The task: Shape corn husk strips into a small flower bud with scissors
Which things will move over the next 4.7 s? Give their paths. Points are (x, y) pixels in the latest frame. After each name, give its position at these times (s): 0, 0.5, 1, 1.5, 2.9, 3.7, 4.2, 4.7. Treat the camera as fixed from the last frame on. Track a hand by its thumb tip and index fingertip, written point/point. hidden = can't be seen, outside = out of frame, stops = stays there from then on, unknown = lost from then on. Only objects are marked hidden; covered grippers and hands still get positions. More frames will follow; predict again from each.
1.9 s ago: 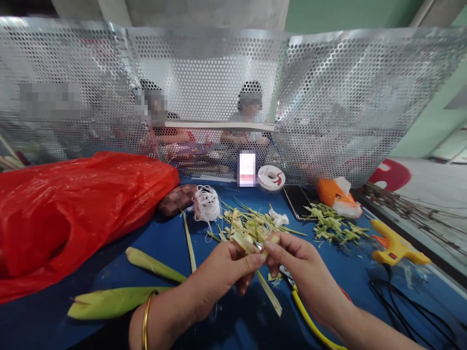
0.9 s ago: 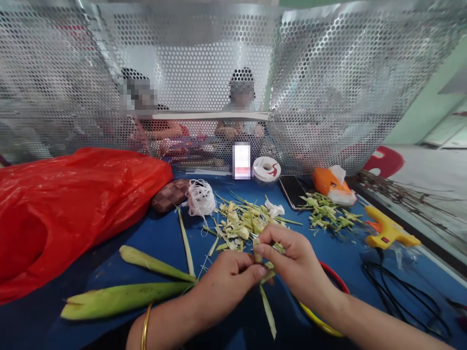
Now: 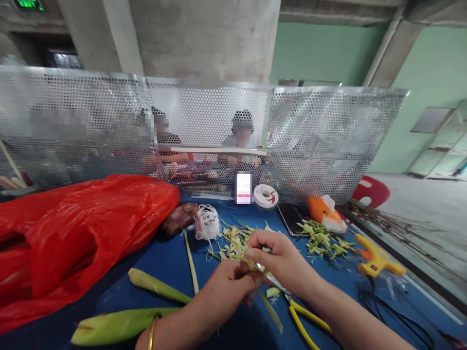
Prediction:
woven corn husk flower bud: (253, 269) (259, 303) (248, 260) (250, 269) (236, 244) (237, 241) (246, 262) (253, 271)
left hand: (267, 276)/(259, 296) (255, 288)/(249, 315) (245, 240)/(261, 263) (262, 271)/(263, 287) (241, 247)/(244, 230) (234, 235)/(240, 235) (258, 254)/(259, 260) (267, 273)/(265, 286)
right hand: (247, 253)/(253, 264) (246, 260)/(251, 275) (256, 232)/(254, 244) (250, 245)/(259, 259) (237, 268)/(229, 278) (254, 244)/(264, 264) (248, 242)/(251, 254) (253, 245)/(256, 259)

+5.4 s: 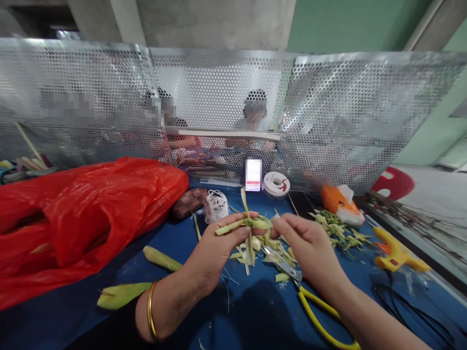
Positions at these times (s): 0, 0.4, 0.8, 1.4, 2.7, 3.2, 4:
woven corn husk flower bud: (248, 224) (253, 228) (251, 231) (243, 222) (256, 246) (256, 253) (267, 281)
left hand: (256, 228)/(258, 215) (260, 233)/(261, 217) (258, 237)/(258, 220) (251, 227)/(252, 218) (268, 245)/(266, 249) (269, 259)/(266, 260) (267, 283)/(271, 292)
right hand: (274, 220)/(275, 240) (249, 242)/(248, 265) (248, 251)/(250, 278) (268, 235)/(275, 252) (262, 225)/(268, 241) (262, 231)/(259, 233) (264, 245)/(255, 256)

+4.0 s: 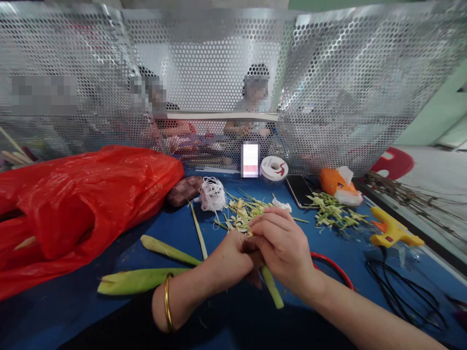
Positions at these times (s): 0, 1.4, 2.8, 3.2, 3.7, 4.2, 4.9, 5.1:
woven corn husk flower bud: (263, 264) (246, 219) (254, 224) (255, 234) (250, 220) (251, 219) (255, 237) (255, 240)
left hand: (262, 266)/(266, 274) (253, 224)/(253, 210) (260, 221)/(259, 220) (267, 237)/(267, 239) (251, 215)/(248, 227) (254, 217)/(247, 218) (265, 236)/(256, 237) (267, 241)/(256, 241)
right hand: (259, 230)/(250, 241) (238, 240)/(238, 259) (259, 207)/(263, 220) (259, 211)/(263, 223) (248, 228)/(251, 233) (254, 224)/(256, 237) (258, 216)/(264, 230) (256, 216)/(263, 232)

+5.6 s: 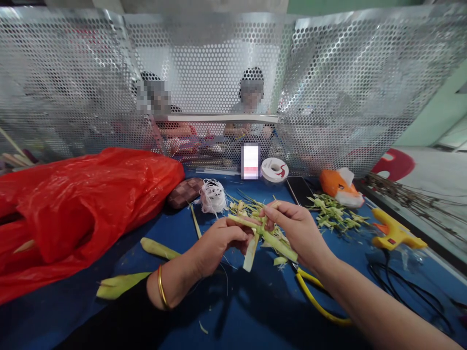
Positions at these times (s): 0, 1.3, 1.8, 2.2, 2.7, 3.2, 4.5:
woven corn husk flower bud: (259, 231) (257, 230) (258, 237) (258, 237) (258, 230) (255, 233) (248, 233)
left hand: (248, 242)/(258, 239) (259, 239)/(255, 238) (260, 246)/(254, 245) (263, 242)/(252, 250) (256, 234)/(253, 242) (250, 227)/(245, 238) (251, 215)/(235, 234)
right hand: (263, 207)/(264, 220) (253, 239)/(252, 234) (257, 242)/(257, 245) (256, 242)/(267, 247) (259, 230)/(268, 237) (259, 233)/(269, 241) (249, 235)/(266, 246)

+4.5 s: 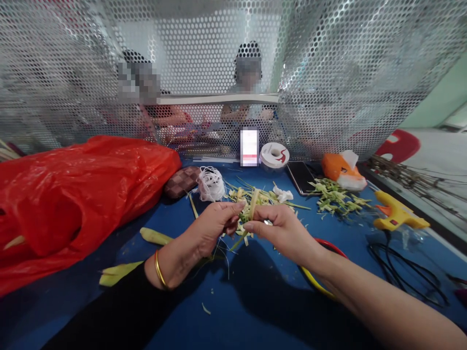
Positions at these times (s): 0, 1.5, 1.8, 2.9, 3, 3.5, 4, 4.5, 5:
woven corn husk flower bud: (247, 220) (249, 209) (250, 215) (241, 263) (238, 263) (261, 296) (268, 275) hidden hidden
long thin corn husk strip: (194, 208) (194, 208) (194, 208) (194, 208) (194, 208) (194, 208) (194, 208) (194, 208) (190, 234)
left hand: (249, 201)/(234, 221) (254, 213)/(246, 206) (253, 219)/(246, 213) (249, 263)/(241, 261) (242, 264)/(236, 258) (271, 292)/(263, 289) (256, 277)/(249, 258) (221, 245)/(219, 239) (214, 244)/(199, 255)
right hand: (247, 222)/(265, 232) (252, 211)/(263, 224) (251, 216)/(262, 231) (262, 223)/(262, 224) (276, 205)/(273, 209) (267, 294)/(273, 291) (275, 270)/(276, 271) (320, 219)/(316, 212) (299, 253)/(296, 248)

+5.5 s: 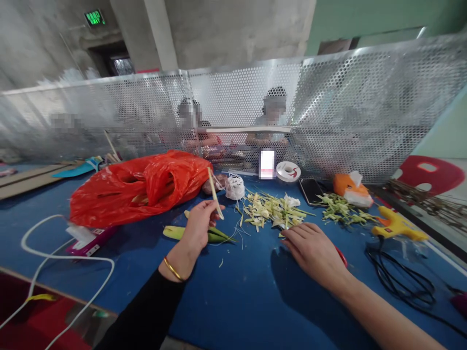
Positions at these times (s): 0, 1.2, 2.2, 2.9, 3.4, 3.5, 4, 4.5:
long thin corn husk strip: (215, 193) (279, 269) (247, 242) (253, 229) (257, 228) (257, 227) (257, 232) (259, 222)
scissors with red and yellow handles: (314, 246) (314, 246) (329, 248) (300, 236) (315, 236) (316, 237) (311, 224) (304, 242)
left hand: (221, 201)/(223, 209) (295, 255)/(293, 267) (258, 219)/(258, 226) (257, 220)/(258, 227) (260, 225)/(263, 229) (260, 226)/(264, 230) (259, 218)/(259, 224) (266, 219)/(263, 220)
right hand: (285, 239)/(281, 239) (307, 213)/(307, 222) (326, 252)/(305, 234) (296, 244)/(296, 221) (301, 239)/(293, 222) (300, 238)/(292, 223) (301, 229)/(295, 218) (287, 244)/(285, 231)

